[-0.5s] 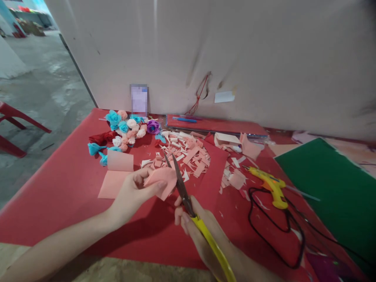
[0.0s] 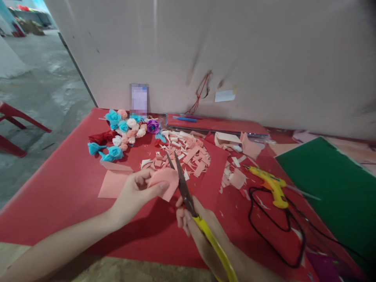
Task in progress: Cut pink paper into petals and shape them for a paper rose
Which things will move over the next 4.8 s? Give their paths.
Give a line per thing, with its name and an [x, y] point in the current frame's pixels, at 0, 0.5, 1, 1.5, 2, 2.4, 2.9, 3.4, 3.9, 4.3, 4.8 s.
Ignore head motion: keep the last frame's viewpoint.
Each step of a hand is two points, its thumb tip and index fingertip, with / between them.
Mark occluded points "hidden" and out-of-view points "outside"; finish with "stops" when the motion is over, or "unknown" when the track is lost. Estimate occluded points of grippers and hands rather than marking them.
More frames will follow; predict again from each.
scissors with yellow and red handles: [193, 213] [194, 213] [195, 214] [195, 215] [207, 203] [223, 192] [227, 202] [227, 187] [220, 196] [224, 193] [226, 197]
folded pink paper petal stack: [164, 183] [165, 183] [163, 180] [161, 178] [157, 176] [170, 196] [179, 222] [178, 210] [180, 215] [179, 214] [183, 214]
left hand: [167, 182]/[154, 191] [167, 183]/[153, 190] [165, 183]/[154, 188] [163, 179]/[147, 184] [159, 177]/[146, 181] [168, 195]/[161, 198] [173, 198]/[182, 200] [171, 208]/[174, 195] [176, 200]/[173, 215] [176, 202]/[176, 213] [176, 202]/[174, 210]
right hand: [180, 208]/[176, 209] [180, 210]/[177, 210] [182, 211]/[178, 212] [181, 210]/[178, 213] [189, 197]/[185, 200] [190, 196]/[195, 193] [189, 209]/[203, 196] [193, 193]/[197, 189] [188, 202]/[193, 189] [195, 196]/[196, 197] [192, 200]/[198, 187]

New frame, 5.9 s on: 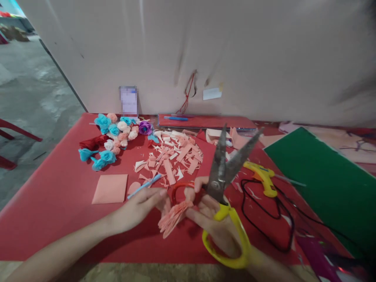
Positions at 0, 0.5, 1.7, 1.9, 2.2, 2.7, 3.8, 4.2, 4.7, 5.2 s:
scissors with yellow and red handles: [216, 199] [202, 195] [192, 199] [190, 205] [185, 215] [186, 216] [187, 218] [188, 218] [186, 217] [188, 205]
folded pink paper petal stack: [174, 217] [169, 203] [153, 194] [149, 192] [151, 193] [152, 194] [153, 194] [151, 193] [148, 189] [145, 184]
left hand: [168, 190]/[170, 215] [166, 204]/[163, 219] [162, 192]/[159, 217] [158, 190]/[153, 215] [161, 192]/[157, 215] [160, 192]/[156, 214] [160, 195]/[155, 219] [159, 193]/[149, 215] [154, 191]/[140, 208] [150, 188]/[139, 198]
right hand: [181, 208]/[190, 195] [175, 204]/[181, 188] [179, 203]/[174, 192] unknown

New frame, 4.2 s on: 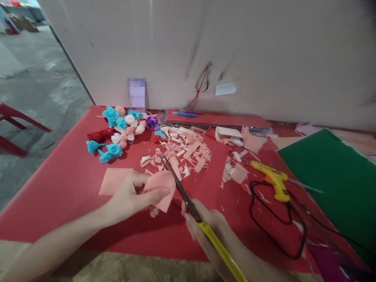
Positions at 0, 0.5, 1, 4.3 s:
scissors with yellow and red handles: [196, 217] [195, 215] [197, 203] [189, 215]
folded pink paper petal stack: [160, 189] [157, 185] [153, 179] [165, 170]
left hand: [168, 190]/[158, 211] [163, 188]/[148, 203] [158, 183]/[147, 193] [162, 172]/[158, 194]
right hand: [184, 213]/[183, 222] [184, 213]/[179, 222] [183, 201]/[182, 212] [179, 227]/[167, 219]

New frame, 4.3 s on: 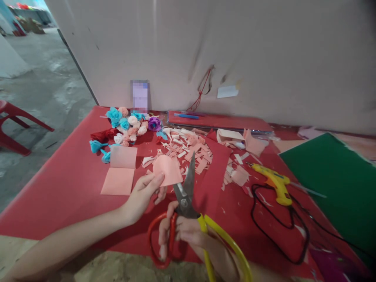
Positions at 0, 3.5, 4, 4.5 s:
scissors with yellow and red handles: [190, 215] hidden [190, 236] [193, 232]
folded pink paper petal stack: [167, 170] [164, 186] [165, 186] [147, 160]
left hand: [164, 173]/[160, 194] [159, 188]/[157, 210] [159, 188]/[153, 213] [151, 165]/[140, 187]

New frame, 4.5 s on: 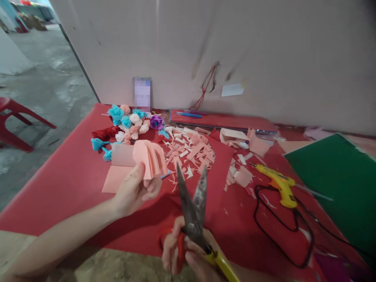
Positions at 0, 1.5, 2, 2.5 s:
left hand: [153, 165]/[142, 186] [147, 160]/[135, 181] [148, 165]/[135, 178] [149, 161]/[135, 177]

